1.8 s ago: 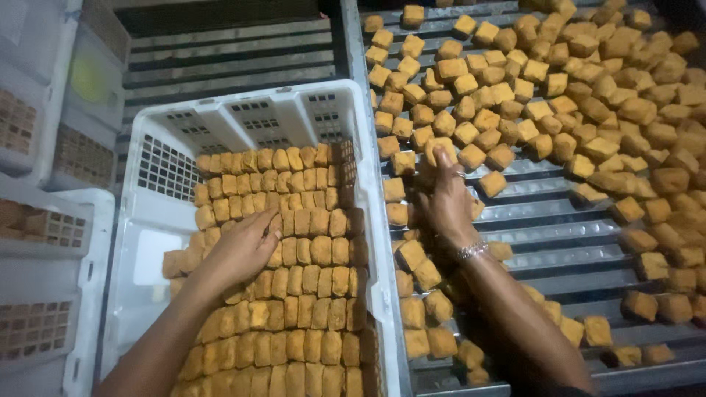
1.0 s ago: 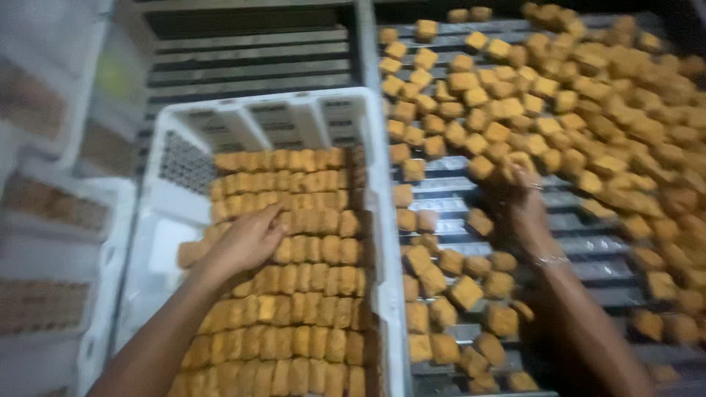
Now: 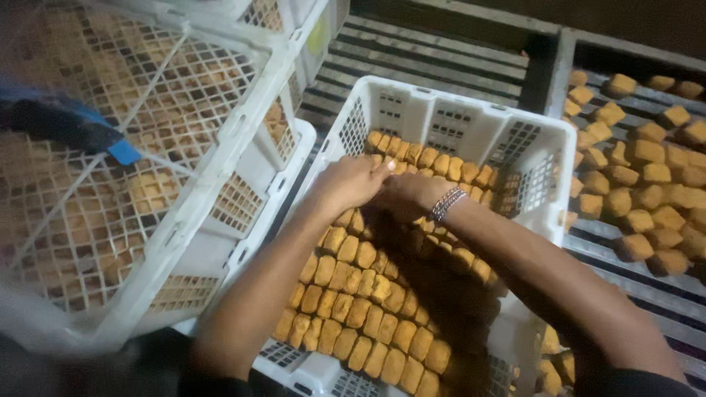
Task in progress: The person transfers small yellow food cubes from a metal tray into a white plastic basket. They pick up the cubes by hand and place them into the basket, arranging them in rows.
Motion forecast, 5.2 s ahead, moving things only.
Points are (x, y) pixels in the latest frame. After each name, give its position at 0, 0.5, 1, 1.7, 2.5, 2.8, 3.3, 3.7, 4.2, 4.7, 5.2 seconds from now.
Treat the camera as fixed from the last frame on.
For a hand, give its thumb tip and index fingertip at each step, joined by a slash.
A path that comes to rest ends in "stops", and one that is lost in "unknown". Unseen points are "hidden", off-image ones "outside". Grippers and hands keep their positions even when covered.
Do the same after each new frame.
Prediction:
first handful of yellow cubes: (390, 187) (405, 210) (405, 210) (405, 210) hidden hidden hidden hidden hidden hidden hidden
left hand: (390, 157)/(375, 171) (393, 177)/(361, 202) (408, 190)/(398, 158) (421, 207)/(432, 189) (393, 211)/(387, 204) (400, 223)/(390, 214) (401, 217)/(389, 208) (405, 222)/(397, 198) (402, 227)/(399, 203) (410, 238)/(426, 217) (446, 237)/(433, 201)
right hand: (386, 205)/(366, 198) (434, 197)/(425, 187) (525, 396)/(521, 331) outside outside outside outside outside outside outside outside

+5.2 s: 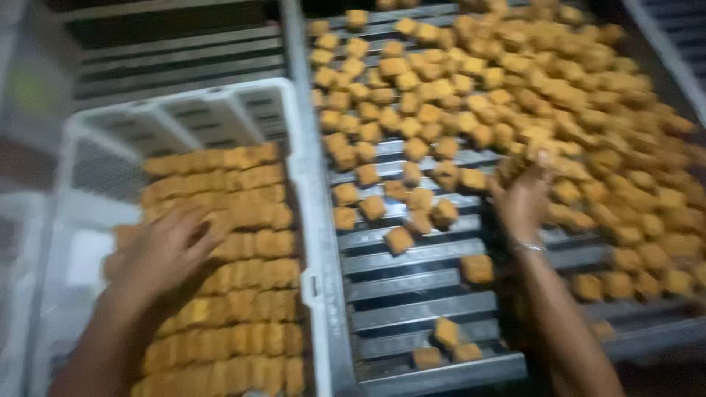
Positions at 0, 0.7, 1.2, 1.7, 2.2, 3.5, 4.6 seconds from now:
second handful of yellow cubes: (522, 164) (333, 128) (247, 178) (262, 178) (262, 190) stops
third handful of yellow cubes: hidden hidden hidden hidden hidden (490, 178) (423, 137)
left hand: (219, 235)/(201, 206) (219, 182)/(223, 177) (221, 169)/(228, 183) (234, 200)/(244, 191) (231, 188)/(235, 184) (232, 194)/(227, 192) (229, 196)/(222, 191)
right hand: (491, 180)/(550, 152) (329, 191)/(330, 132) (254, 190)/(236, 186) (260, 192)/(248, 197) (282, 215)/(253, 186) (485, 202)/(492, 172) (419, 166)/(433, 123)

